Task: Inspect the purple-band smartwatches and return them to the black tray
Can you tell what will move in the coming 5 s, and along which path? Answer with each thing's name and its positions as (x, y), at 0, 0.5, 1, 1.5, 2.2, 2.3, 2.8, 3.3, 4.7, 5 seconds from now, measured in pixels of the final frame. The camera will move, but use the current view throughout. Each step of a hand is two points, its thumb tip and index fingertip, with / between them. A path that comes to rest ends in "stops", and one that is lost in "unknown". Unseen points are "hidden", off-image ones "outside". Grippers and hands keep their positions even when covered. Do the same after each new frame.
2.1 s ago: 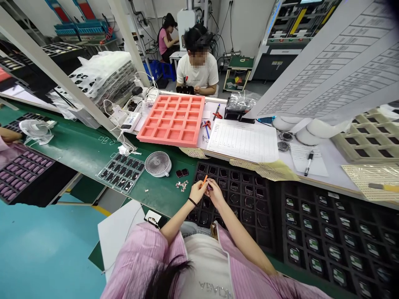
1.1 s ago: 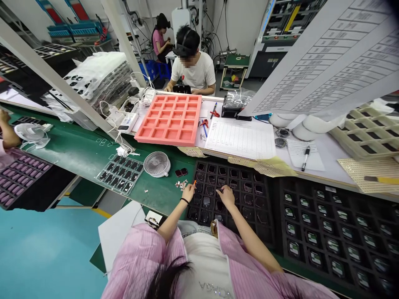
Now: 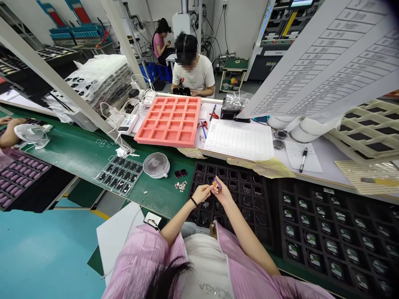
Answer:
orange stick tool: (211, 186) (211, 185) (209, 181) (184, 179) (191, 181) (194, 182) (214, 189) (224, 191) hidden (183, 184)
left hand: (215, 184)/(212, 192) (215, 183)/(213, 192) (215, 183)/(209, 188) (186, 179)/(185, 184) (193, 181)/(192, 182) (197, 182)/(197, 183) (215, 190)/(216, 193) (226, 188)/(224, 197) unknown
right hand: (215, 174)/(216, 184) (215, 176)/(217, 184) (213, 176)/(213, 183) (219, 180)/(221, 179) (232, 192)/(233, 191) (230, 192)/(232, 191) (229, 194)/(231, 191) (231, 182)/(229, 183) (236, 193)/(236, 191) (247, 196)/(247, 195)

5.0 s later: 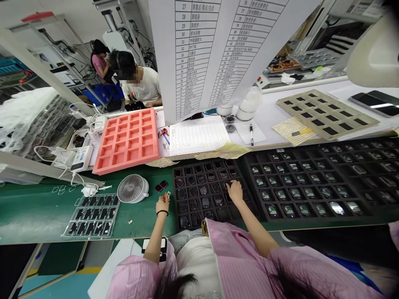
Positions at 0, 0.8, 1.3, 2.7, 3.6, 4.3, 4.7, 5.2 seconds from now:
orange stick tool: (166, 198) (206, 183) (205, 187) (170, 190) (210, 187) (203, 187) (168, 193) (173, 189)
purple smartwatch: (229, 185) (211, 180) (210, 184) (227, 186) stops
purple smartwatch: hidden hidden hidden (239, 182) (215, 183) (208, 186) (232, 184) (236, 184)
left hand: (167, 195)/(168, 198) (206, 185)/(208, 194) (206, 187)/(207, 196) (171, 189)/(172, 192) (210, 186)/(212, 194) (210, 186)/(207, 193) (178, 190)/(176, 197) (172, 191)/(173, 191)
right hand: (226, 183)/(226, 182) (208, 174)/(207, 176) (205, 176)/(206, 182) (235, 179)/(237, 180) (212, 174)/(214, 177) (206, 179)/(208, 182) (229, 175)/(230, 178) (238, 183)/(235, 182)

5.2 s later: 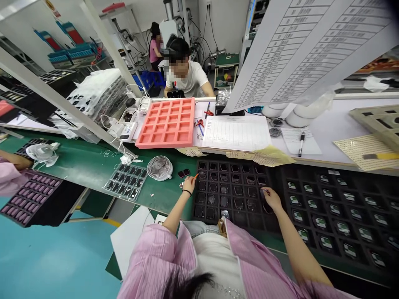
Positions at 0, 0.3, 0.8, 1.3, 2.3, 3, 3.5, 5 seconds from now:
stack of purple smartwatches: hidden hidden hidden (211, 197) (243, 202) (229, 203) (220, 195) (217, 188)
left hand: (194, 179)/(194, 179) (203, 187)/(205, 185) (203, 202)/(206, 194) (211, 204)/(216, 198) (246, 207)/(244, 201) (230, 201)/(229, 195) (185, 188)/(186, 186) (212, 182)/(216, 185)
right hand: (265, 192)/(262, 190) (265, 195)/(264, 190) (262, 208)/(263, 202) (264, 214)/(263, 207) (272, 224)/(271, 218) (224, 200)/(225, 195) (220, 189)/(216, 186) (219, 183)/(216, 174)

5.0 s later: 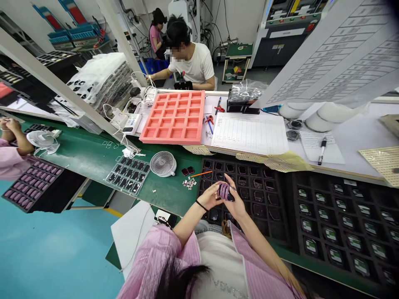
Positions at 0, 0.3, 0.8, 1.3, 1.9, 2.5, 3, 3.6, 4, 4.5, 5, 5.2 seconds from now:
stack of purple smartwatches: (225, 192) (223, 196) (228, 194) (229, 193) (228, 193) (228, 193) (227, 189) (232, 187) (227, 188) (227, 192) (229, 189) (229, 187)
left hand: (220, 185)/(223, 187) (219, 189)/(223, 188) (192, 184)/(193, 183) (192, 185)/(193, 185) (188, 185)/(191, 182) (190, 186)/(189, 186) (221, 184)/(221, 180) (225, 186)/(227, 179) (219, 189)/(224, 183) (191, 181)/(190, 180) (191, 181)/(194, 181) (205, 181)/(208, 180)
right hand: (229, 187)/(225, 176) (225, 190)/(222, 179) (231, 188)/(230, 180) (231, 187)/(229, 180) (231, 187)/(229, 180) (230, 187)/(229, 180) (232, 185)/(229, 176) (235, 184)/(237, 173) (228, 185)/(231, 173) (229, 185)/(231, 176) (233, 183)/(233, 173) (232, 182)/(232, 172)

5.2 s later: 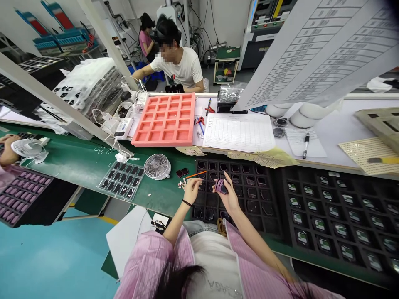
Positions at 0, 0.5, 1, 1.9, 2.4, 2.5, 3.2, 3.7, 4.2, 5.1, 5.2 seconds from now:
stack of purple smartwatches: (221, 186) (221, 187) (222, 184) (221, 190) (219, 197) (219, 199) (218, 207) (221, 214) (225, 203) (232, 217) (232, 218)
left hand: (199, 181)/(201, 180) (219, 181)/(217, 180) (216, 185)/(222, 183) (192, 183)/(192, 182) (215, 197)/(216, 195) (217, 198)/(218, 197) (217, 203)/(217, 204) (222, 211)/(214, 201) (227, 218)/(230, 199) (234, 228)/(240, 210) (232, 228)/(240, 212)
right hand: (224, 181)/(224, 171) (222, 181)/(224, 171) (223, 181)/(227, 170) (223, 182)/(222, 174) (215, 186)/(212, 191) (214, 187)/(211, 193) (213, 193)/(209, 203) (217, 200)/(214, 210) (222, 197)/(226, 184) (231, 220)/(230, 212) (230, 221)/(230, 212)

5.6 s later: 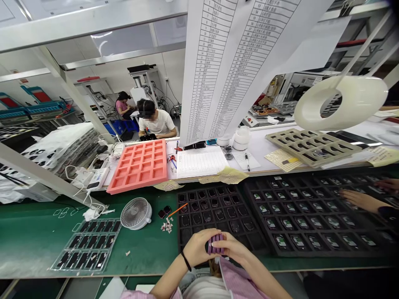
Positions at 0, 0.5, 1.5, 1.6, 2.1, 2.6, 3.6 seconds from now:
stack of purple smartwatches: (216, 243) (221, 233) (219, 231) (219, 231) (209, 234) stops
purple smartwatch: hidden (198, 236) (198, 216) (199, 215) (191, 232) stops
left hand: (221, 257)/(222, 234) (201, 229)/(203, 222) (201, 215)/(203, 214) (201, 213)/(205, 212) (191, 233)/(195, 231) (189, 236)/(193, 232) (188, 233)/(192, 230)
right hand: (212, 245)/(211, 238) (216, 232)/(213, 228) (214, 231)/(213, 227) (214, 231)/(213, 227) (204, 232)/(206, 230) stops

